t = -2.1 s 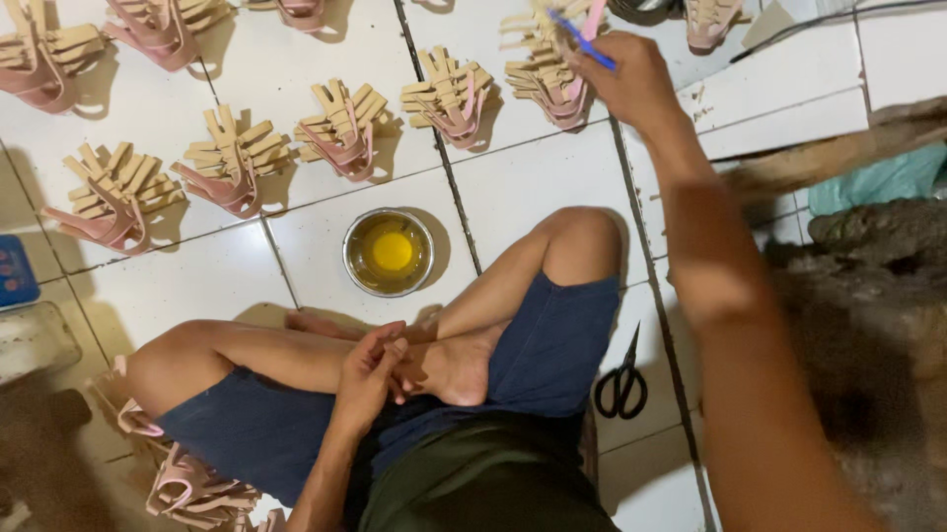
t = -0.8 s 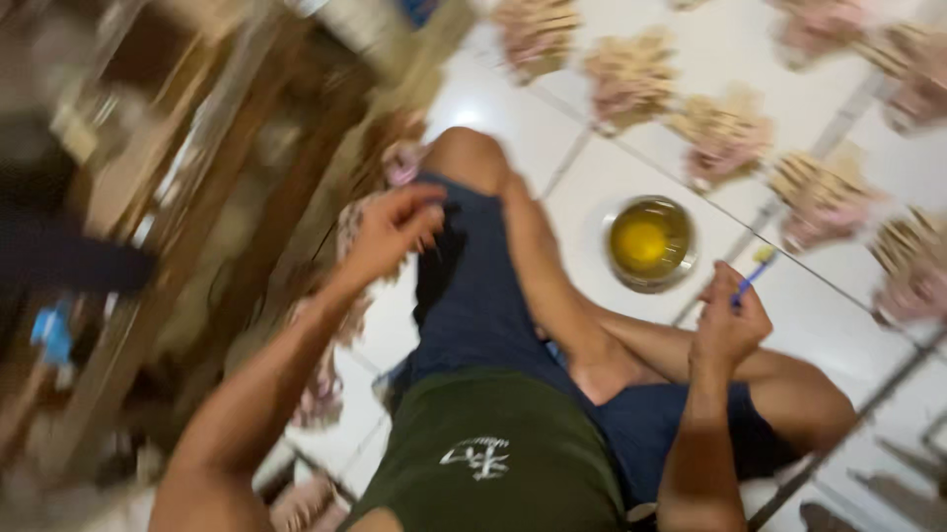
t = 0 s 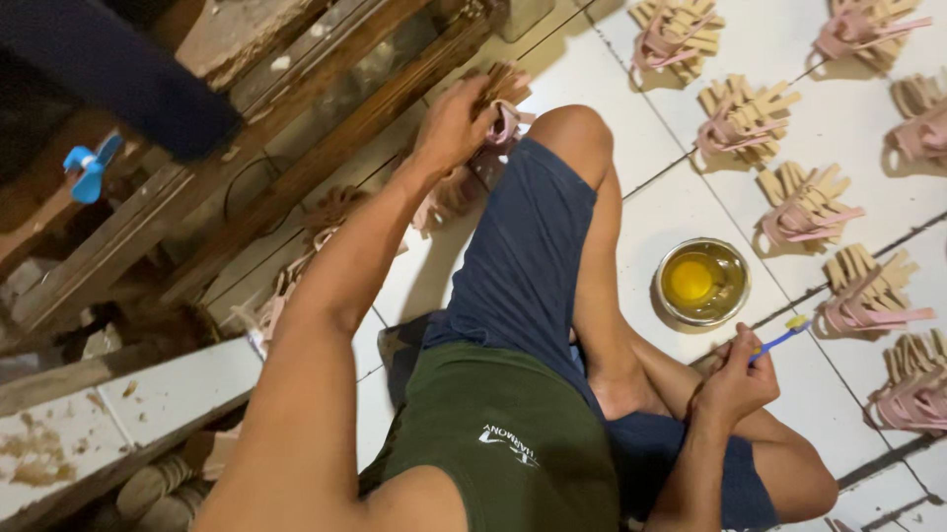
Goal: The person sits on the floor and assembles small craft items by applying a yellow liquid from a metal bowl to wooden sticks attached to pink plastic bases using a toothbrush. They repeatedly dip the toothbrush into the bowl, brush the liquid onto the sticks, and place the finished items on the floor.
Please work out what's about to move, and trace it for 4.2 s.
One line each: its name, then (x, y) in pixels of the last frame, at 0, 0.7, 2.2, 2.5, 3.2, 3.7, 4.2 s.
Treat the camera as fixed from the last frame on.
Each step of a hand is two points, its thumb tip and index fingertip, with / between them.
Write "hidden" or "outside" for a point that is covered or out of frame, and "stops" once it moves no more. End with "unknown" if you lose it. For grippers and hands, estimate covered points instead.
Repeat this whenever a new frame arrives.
blue and yellow toothbrush: (775, 341) (647, 187) (817, 308) (811, 310) (780, 343) (845, 372) (855, 354)
pink and tan strappy sandal upper: (500, 115) (580, 163) (711, 280) (700, 282) (702, 300) (692, 315) (689, 309)
left hand: (501, 101)/(499, 72) (577, 175)/(565, 121) (738, 269)/(749, 255) (713, 289)/(727, 265) (703, 286)/(740, 254) (678, 294)/(691, 292) (681, 293)/(691, 293)
right hand: (747, 323)/(738, 320) (598, 202)/(602, 183) (741, 295)/(814, 282) (737, 305)/(818, 286) (762, 329)/(801, 319) (761, 338)/(768, 335) (762, 327)/(766, 325)

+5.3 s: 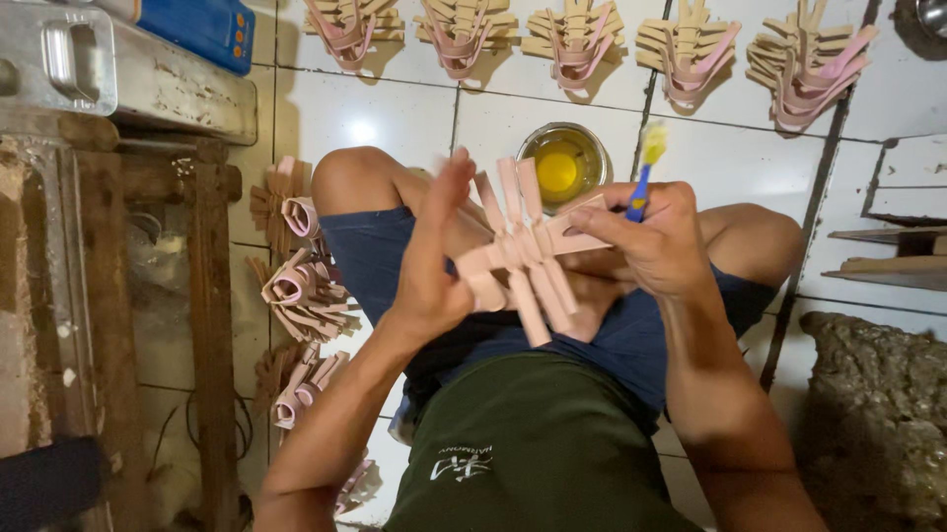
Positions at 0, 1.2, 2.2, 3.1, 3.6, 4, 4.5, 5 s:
blue and yellow toothbrush: (644, 177) (649, 146) (651, 138) (636, 150) (654, 135) (660, 130) (667, 155) (626, 165)
pink and tan strappy sandal upper: (521, 251) (543, 227) (549, 218) (544, 219) (544, 216) (552, 217) (529, 217) (545, 256)
left hand: (502, 264)/(460, 180) (524, 248)/(535, 217) (546, 235)/(539, 206) (553, 228)/(549, 196) (496, 213)/(494, 160) (502, 253)/(528, 233) (512, 241)/(514, 193) (538, 263)/(546, 235)
right hand: (583, 215)/(574, 210) (597, 178)/(590, 177) (583, 177)/(585, 179) (571, 186)/(574, 188) (590, 179)/(593, 186) (608, 165)/(601, 177) (589, 194)/(591, 188) (576, 207)/(585, 202)

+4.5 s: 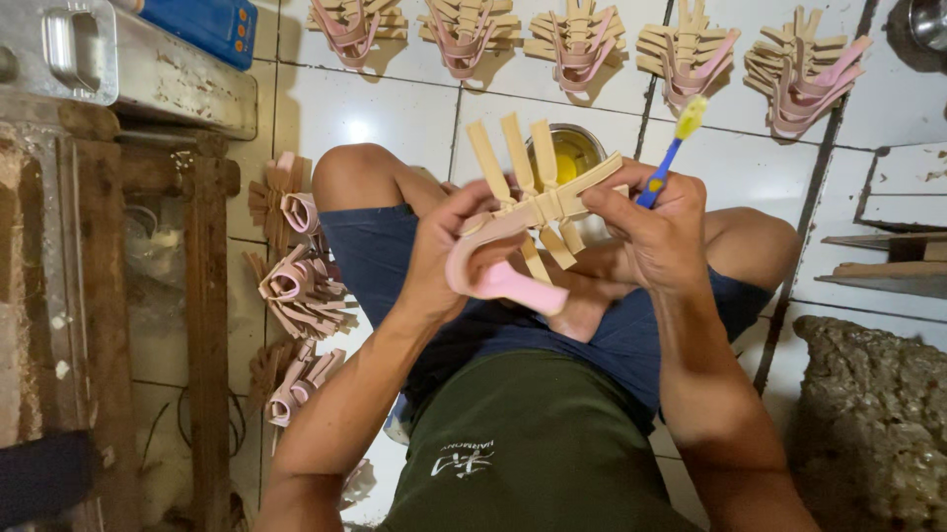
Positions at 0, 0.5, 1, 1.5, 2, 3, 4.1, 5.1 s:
blue and yellow toothbrush: (667, 158) (626, 167) (653, 186) (641, 168) (653, 193) (685, 161) (581, 173) (647, 205)
pink and tan strappy sandal upper: (530, 217) (544, 256) (532, 218) (547, 262) (536, 222) (546, 216) (464, 230) (556, 265)
left hand: (513, 240)/(515, 192) (537, 263)/(546, 236) (532, 221)/(528, 198) (546, 272)/(550, 239) (534, 223)/(532, 206) (521, 240)/(504, 189) (428, 208)/(434, 181) (536, 205)/(552, 177)
right hand: (590, 195)/(591, 189) (577, 207)/(585, 203) (578, 214)/(584, 205) (582, 213)/(591, 210) (580, 221)/(585, 212) (613, 190)/(607, 193) (608, 191)/(611, 187) (661, 221)/(653, 192)

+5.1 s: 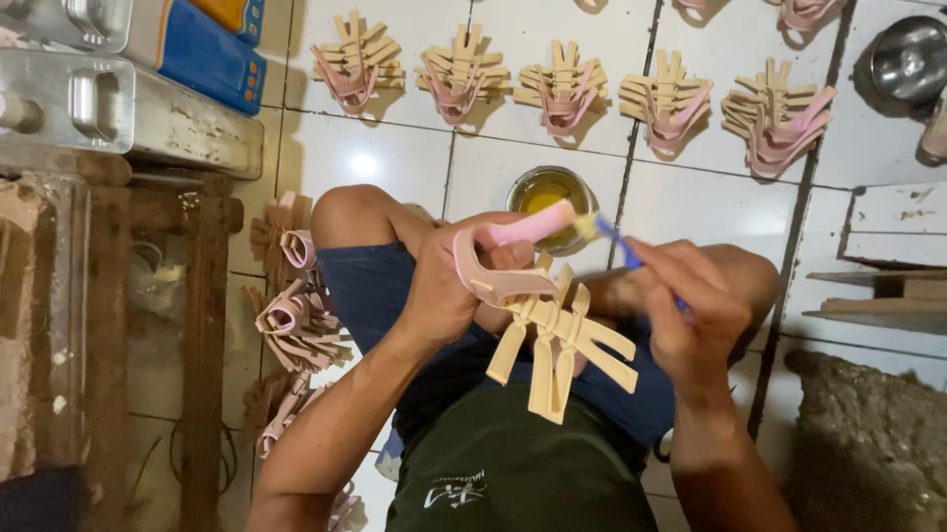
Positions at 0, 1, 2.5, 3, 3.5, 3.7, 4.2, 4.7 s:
blue and yellow toothbrush: (624, 248) (614, 249) (648, 258) (628, 243) (679, 230) (644, 249) (627, 268) (653, 226)
pink and tan strappy sandal upper: (539, 304) (539, 314) (525, 309) (530, 323) (546, 285) (537, 315) (530, 310) (521, 309)
left hand: (518, 249)/(534, 222) (524, 343)/(562, 286) (522, 331)/(554, 282) (498, 361)/(556, 306) (483, 274)/(516, 239) (510, 304)/(544, 276) (539, 307)/(558, 261) (528, 309)/(546, 257)
right hand: (638, 263)/(629, 236) (639, 265)/(631, 236) (663, 277)/(652, 254) (659, 261)/(651, 239) (631, 264)/(630, 260) (605, 279)/(609, 265) (647, 281)/(637, 255) (678, 263)/(668, 238)

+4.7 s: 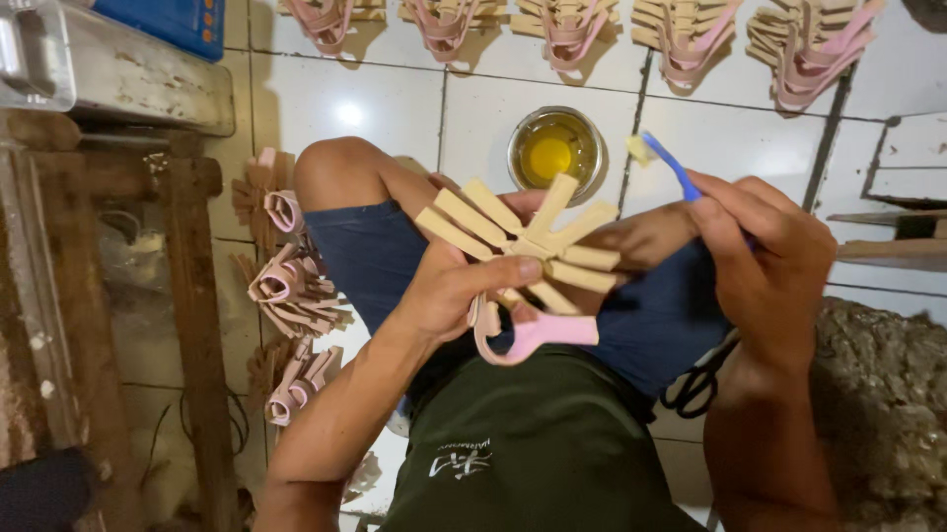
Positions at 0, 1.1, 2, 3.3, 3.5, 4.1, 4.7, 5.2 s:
blue and yellow toothbrush: (673, 167) (558, 161) (648, 185) (692, 200) (645, 197) (732, 156) (637, 189) (851, 194)
pink and tan strappy sandal upper: (525, 266) (460, 247) (532, 203) (493, 179) (500, 177) (495, 173) (460, 182) (448, 145)
left hand: (533, 266)/(551, 207) (469, 245)/(490, 208) (527, 192)/(555, 176) (525, 183)/(536, 148) (525, 184)/(543, 153) (529, 193)/(538, 167) (540, 201)/(496, 116) (498, 160)/(487, 133)
right hand: (700, 208)/(690, 180) (571, 168)/(573, 165) (673, 205)/(675, 173) (717, 229)/(712, 199) (665, 227)/(664, 202) (734, 197)/(737, 171) (656, 215)/(657, 188) (770, 219)/(765, 217)

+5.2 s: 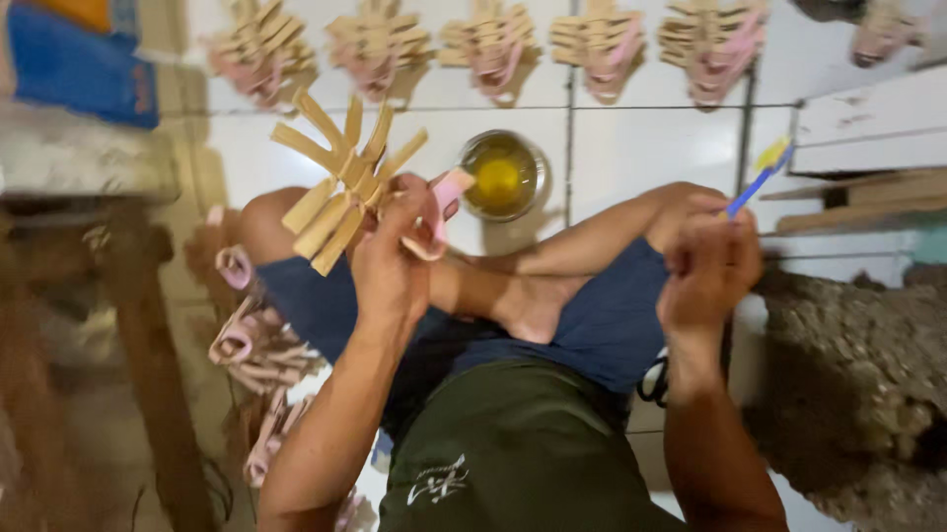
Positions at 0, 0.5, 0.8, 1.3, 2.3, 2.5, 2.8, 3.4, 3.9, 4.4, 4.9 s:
blue and yellow toothbrush: (755, 183) (532, 250) (623, 87) (604, 18) (576, 157) (574, 149) (570, 149) (320, 217) (256, 218) (251, 282) (284, 249)
pink and tan strappy sandal upper: (370, 189) (522, 171) (618, 26) (599, 4) (517, 85) stops
pink and tan strappy sandal upper: (232, 263) (232, 263) (232, 263) (232, 263) (232, 263) (232, 263) (229, 258) (250, 222) (222, 292) (225, 307) (196, 332)
left hand: (426, 194)/(414, 169) (501, 180)/(534, 184) (525, 271)/(533, 241) (515, 280)/(526, 254) (198, 352)/(198, 337) (185, 355)/(182, 344) (207, 250)/(204, 238) (224, 265)/(180, 249) (160, 335)/(146, 313) (167, 351)/(157, 330) (169, 367)/(107, 360)
right hand: (690, 214)/(687, 212) (538, 253)/(542, 230) (606, 94)/(610, 79) (588, 24)/(602, 31) (554, 159)/(546, 158) (549, 153)/(545, 157) (547, 153)/(546, 160) (303, 262)/(298, 243) (243, 270)/(237, 256) (236, 296)/(233, 287) (258, 289)/(243, 273)

